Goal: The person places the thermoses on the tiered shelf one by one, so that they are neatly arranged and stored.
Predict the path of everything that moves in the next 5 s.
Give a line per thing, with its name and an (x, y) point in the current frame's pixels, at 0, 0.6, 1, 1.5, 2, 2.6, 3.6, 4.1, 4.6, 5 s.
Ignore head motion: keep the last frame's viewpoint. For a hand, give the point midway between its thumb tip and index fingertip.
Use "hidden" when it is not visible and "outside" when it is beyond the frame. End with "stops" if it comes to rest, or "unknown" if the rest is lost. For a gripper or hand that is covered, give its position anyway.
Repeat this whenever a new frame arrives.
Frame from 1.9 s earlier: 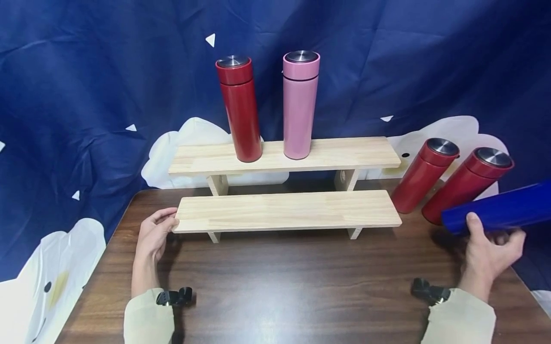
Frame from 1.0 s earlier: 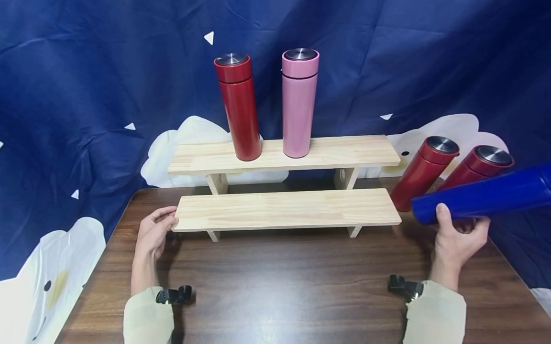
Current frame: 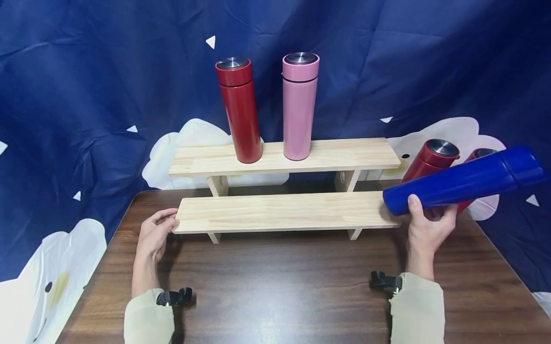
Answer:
blue thermos: (463, 183) (452, 162) (437, 143) (422, 126) (394, 110) (373, 102) (362, 102) stops
right hand: (432, 191) (422, 176) (410, 163) (398, 147) (378, 136) (365, 128) (359, 126) (359, 126) (366, 131) (385, 133)

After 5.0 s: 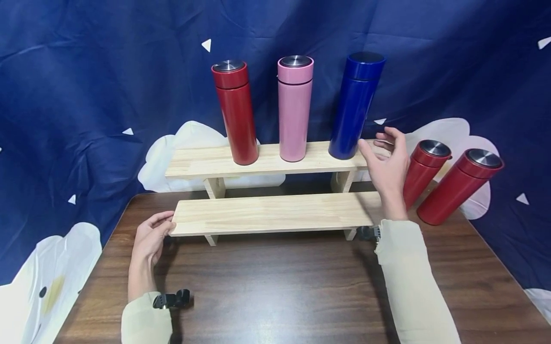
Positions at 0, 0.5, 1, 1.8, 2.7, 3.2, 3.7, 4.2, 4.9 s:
right hand: (379, 134) (409, 140) (450, 150) (485, 172) (473, 200) (462, 206) (453, 208) (447, 204) (446, 201)

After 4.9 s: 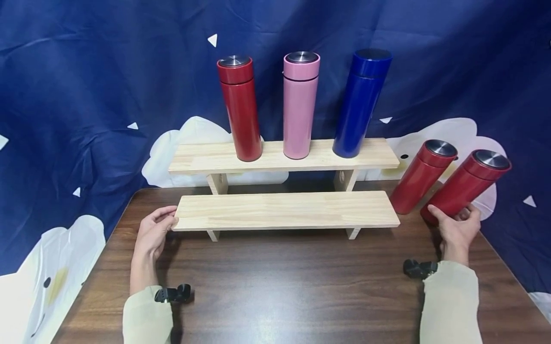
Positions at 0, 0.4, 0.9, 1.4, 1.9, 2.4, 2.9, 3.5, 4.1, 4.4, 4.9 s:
red thermos with steel top: (464, 187) (469, 190) (479, 188) (480, 187) (481, 185) (473, 184) (469, 175) (448, 166) (415, 162) (395, 161) (370, 160)

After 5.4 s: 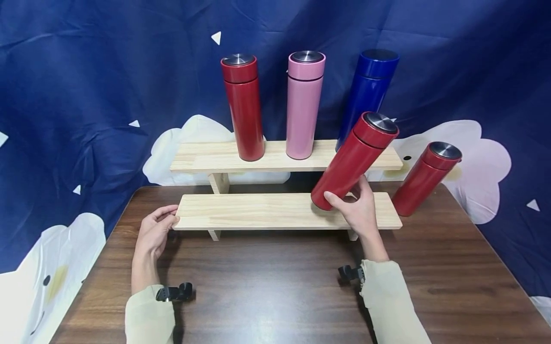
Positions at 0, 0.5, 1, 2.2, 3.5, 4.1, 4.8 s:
red thermos with steel top: (355, 160) (334, 162) (314, 163) (278, 169) stops
right hand: (342, 180) (325, 182) (310, 186) (283, 189) (280, 189) (286, 188) (334, 183)

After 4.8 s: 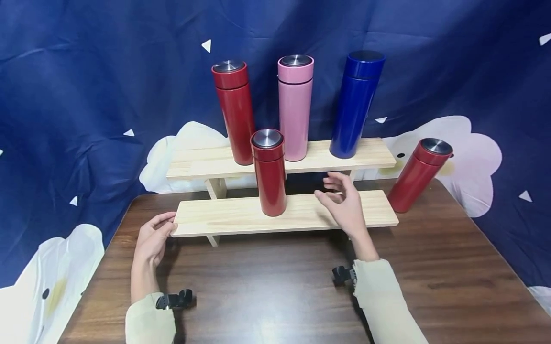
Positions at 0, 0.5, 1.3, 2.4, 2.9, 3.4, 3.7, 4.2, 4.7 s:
red thermos with steel top: (418, 175) (418, 175) (418, 175) (418, 175) (419, 173) (420, 175) (425, 175) (431, 168) (430, 158)
right hand: (328, 183) (374, 179) (420, 192) (416, 194) (413, 192) (414, 192) (416, 193) (420, 189) (414, 181)

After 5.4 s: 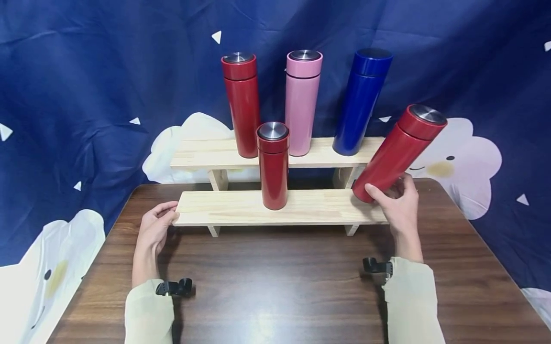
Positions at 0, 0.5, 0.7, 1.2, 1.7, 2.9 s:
red thermos with steel top: (399, 153) (379, 151) (371, 153) (350, 156) (340, 159) (325, 166)
right hand: (384, 178) (367, 175) (361, 176) (346, 178) (338, 179) (327, 186)

